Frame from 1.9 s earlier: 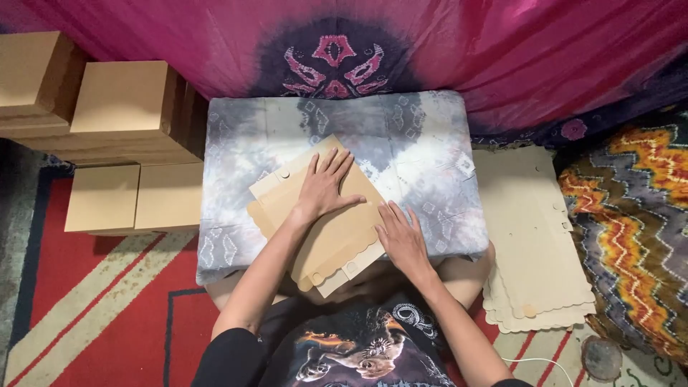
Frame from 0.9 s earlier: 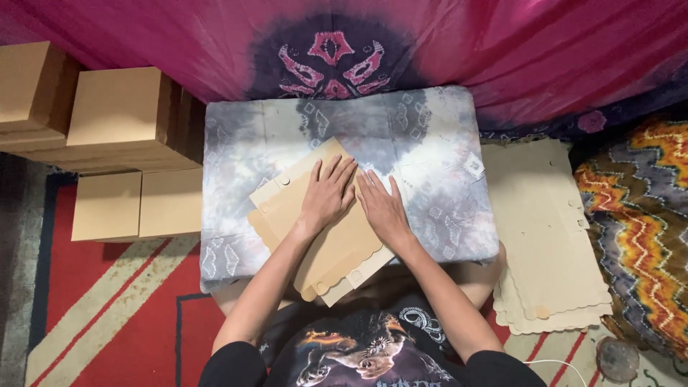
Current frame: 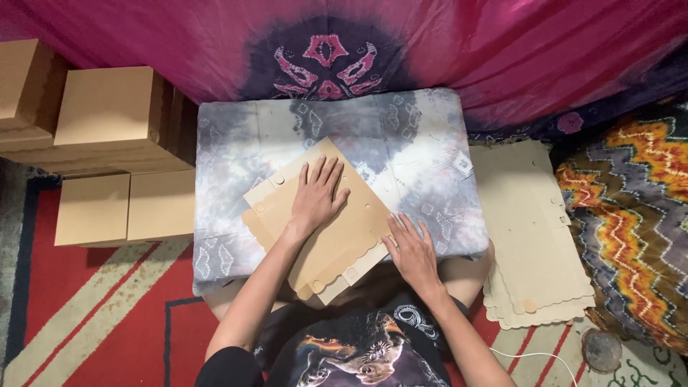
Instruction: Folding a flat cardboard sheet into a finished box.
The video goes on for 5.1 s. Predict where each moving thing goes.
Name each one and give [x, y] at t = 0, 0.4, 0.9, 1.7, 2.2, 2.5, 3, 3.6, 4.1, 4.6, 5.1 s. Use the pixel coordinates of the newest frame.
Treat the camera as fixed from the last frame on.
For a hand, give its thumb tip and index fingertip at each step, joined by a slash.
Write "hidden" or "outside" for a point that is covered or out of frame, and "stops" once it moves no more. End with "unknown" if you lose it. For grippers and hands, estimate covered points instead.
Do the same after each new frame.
left hand: [350, 191]/[342, 165] [351, 192]/[351, 170] [348, 186]/[349, 165] [354, 189]/[341, 160] [350, 188]/[350, 166] [351, 187]/[346, 161] [353, 182]/[344, 161] [350, 186]/[345, 161] [346, 172]/[343, 155] [346, 174]/[343, 155] [337, 169]/[317, 143]
right hand: [383, 240]/[388, 220] [348, 212]/[354, 190] [339, 202]/[352, 177] [364, 229]/[373, 205] [343, 200]/[349, 176] [358, 215]/[364, 191] [371, 232]/[377, 211] [350, 190]/[350, 177] [374, 221]/[373, 202] [384, 240]/[386, 218] [378, 263]/[388, 232]

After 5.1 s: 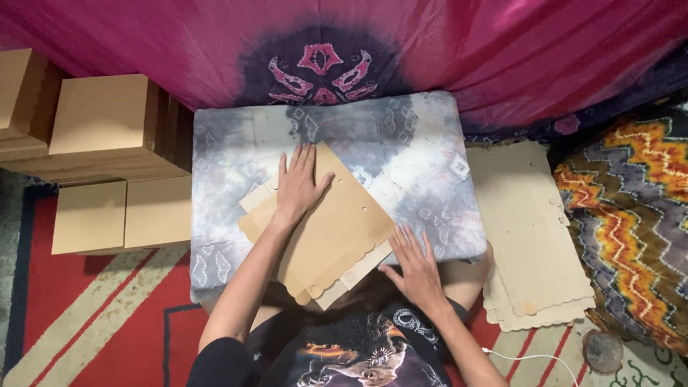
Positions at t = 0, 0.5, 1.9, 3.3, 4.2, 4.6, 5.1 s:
flat die-cut cardboard box blank: [318, 225] [317, 224] [330, 211] [329, 195] [324, 160] stops
left hand: [334, 173]/[314, 146] [296, 178]/[282, 168] [306, 276]/[298, 235] [314, 240]/[283, 190] [299, 180]/[289, 152] [320, 268]/[311, 224] [314, 270]/[310, 234]
right hand: [377, 266]/[387, 235] [378, 258]/[372, 243] [379, 260]/[381, 225] [370, 228]/[378, 196] [359, 170]/[363, 145] [355, 242]/[358, 208] [367, 252]/[366, 234]

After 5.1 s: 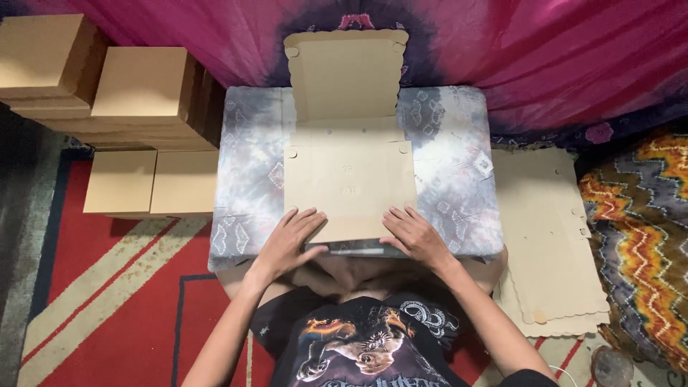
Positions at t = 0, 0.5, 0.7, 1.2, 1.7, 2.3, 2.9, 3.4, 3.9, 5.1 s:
flat die-cut cardboard box blank: [348, 143] [347, 134] stops
left hand: [328, 250]/[327, 216] [314, 199]/[307, 179] [328, 223]/[342, 209] [351, 238]/[340, 206] [332, 236]/[319, 210] [351, 206]/[351, 188] [322, 207]/[319, 188] [337, 204]/[333, 183] [339, 203]/[340, 185] [347, 205]/[309, 179]
right hand: [381, 240]/[382, 221] [382, 194]/[386, 182] [368, 213]/[359, 206] [366, 231]/[358, 210] [394, 227]/[388, 209] [349, 202]/[347, 187] [386, 202]/[388, 185] [360, 201]/[364, 186] [345, 205]/[351, 186] [346, 206]/[373, 182]

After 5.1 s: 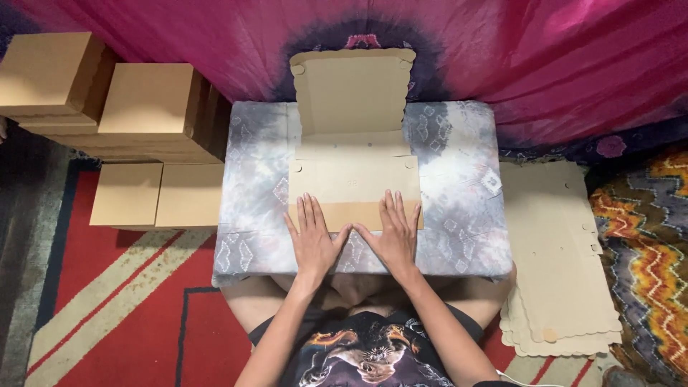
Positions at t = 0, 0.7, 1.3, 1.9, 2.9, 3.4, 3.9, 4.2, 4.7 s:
left hand: [353, 226]/[314, 199] [329, 224]/[300, 200] [299, 226]/[274, 209] [352, 241]/[352, 213] [351, 261]/[334, 222] [359, 252]/[358, 223] [330, 252]/[320, 224] [348, 249]/[335, 221] [356, 253]/[350, 220]
right hand: [352, 227]/[379, 202] [394, 222]/[419, 198] [411, 222]/[435, 201] [363, 236]/[365, 213] [389, 257]/[409, 232] [363, 245]/[362, 223] [396, 247]/[413, 225] [360, 246]/[371, 224] [353, 248]/[365, 221]

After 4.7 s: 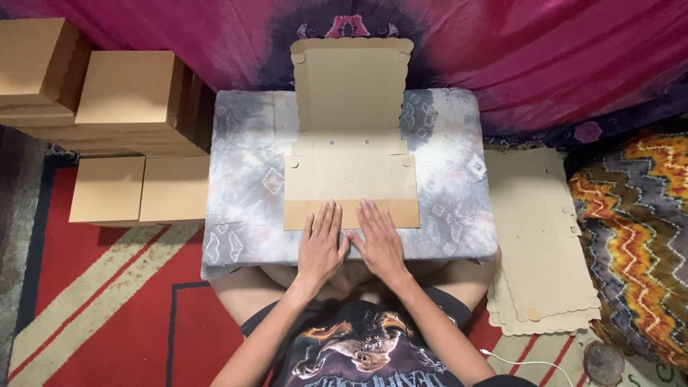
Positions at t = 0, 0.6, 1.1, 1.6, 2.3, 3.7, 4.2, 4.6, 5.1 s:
left hand: [347, 239]/[340, 207] [347, 240]/[334, 211] [344, 249]/[339, 224] [323, 252]/[308, 224] [349, 235]/[336, 203] [358, 236]/[343, 205] [344, 243]/[325, 211] [345, 255]/[323, 218] [352, 254]/[332, 215]
right hand: [345, 234]/[356, 207] [356, 238]/[365, 214] [371, 244]/[377, 224] [380, 241]/[392, 223] [365, 228]/[376, 200] [352, 230]/[360, 206] [374, 235]/[378, 212] [391, 244]/[397, 222] [357, 236]/[371, 215]

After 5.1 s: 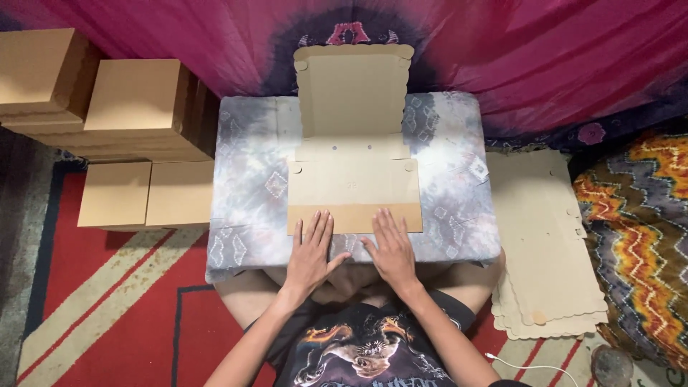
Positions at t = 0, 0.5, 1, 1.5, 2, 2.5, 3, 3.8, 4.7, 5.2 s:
flat die-cut cardboard box blank: [353, 147] [352, 148] [353, 148] [352, 148] [353, 147] [352, 148] [353, 147] [352, 147] [374, 164] [371, 167]
left hand: [353, 256]/[333, 218] [342, 249]/[330, 218] [329, 254]/[316, 222] [358, 250]/[352, 222] [333, 243]/[322, 214] [320, 245]/[305, 218] [357, 249]/[350, 218] [322, 234]/[293, 208] [337, 247]/[305, 217] [305, 232]/[286, 195]
right hand: [358, 239]/[372, 217] [374, 240]/[378, 219] [392, 242]/[400, 220] [355, 245]/[356, 226] [375, 237]/[383, 214] [390, 237]/[403, 216] [350, 239]/[351, 219] [403, 205]/[419, 186] [380, 233]/[389, 232] [455, 163]/[483, 147]

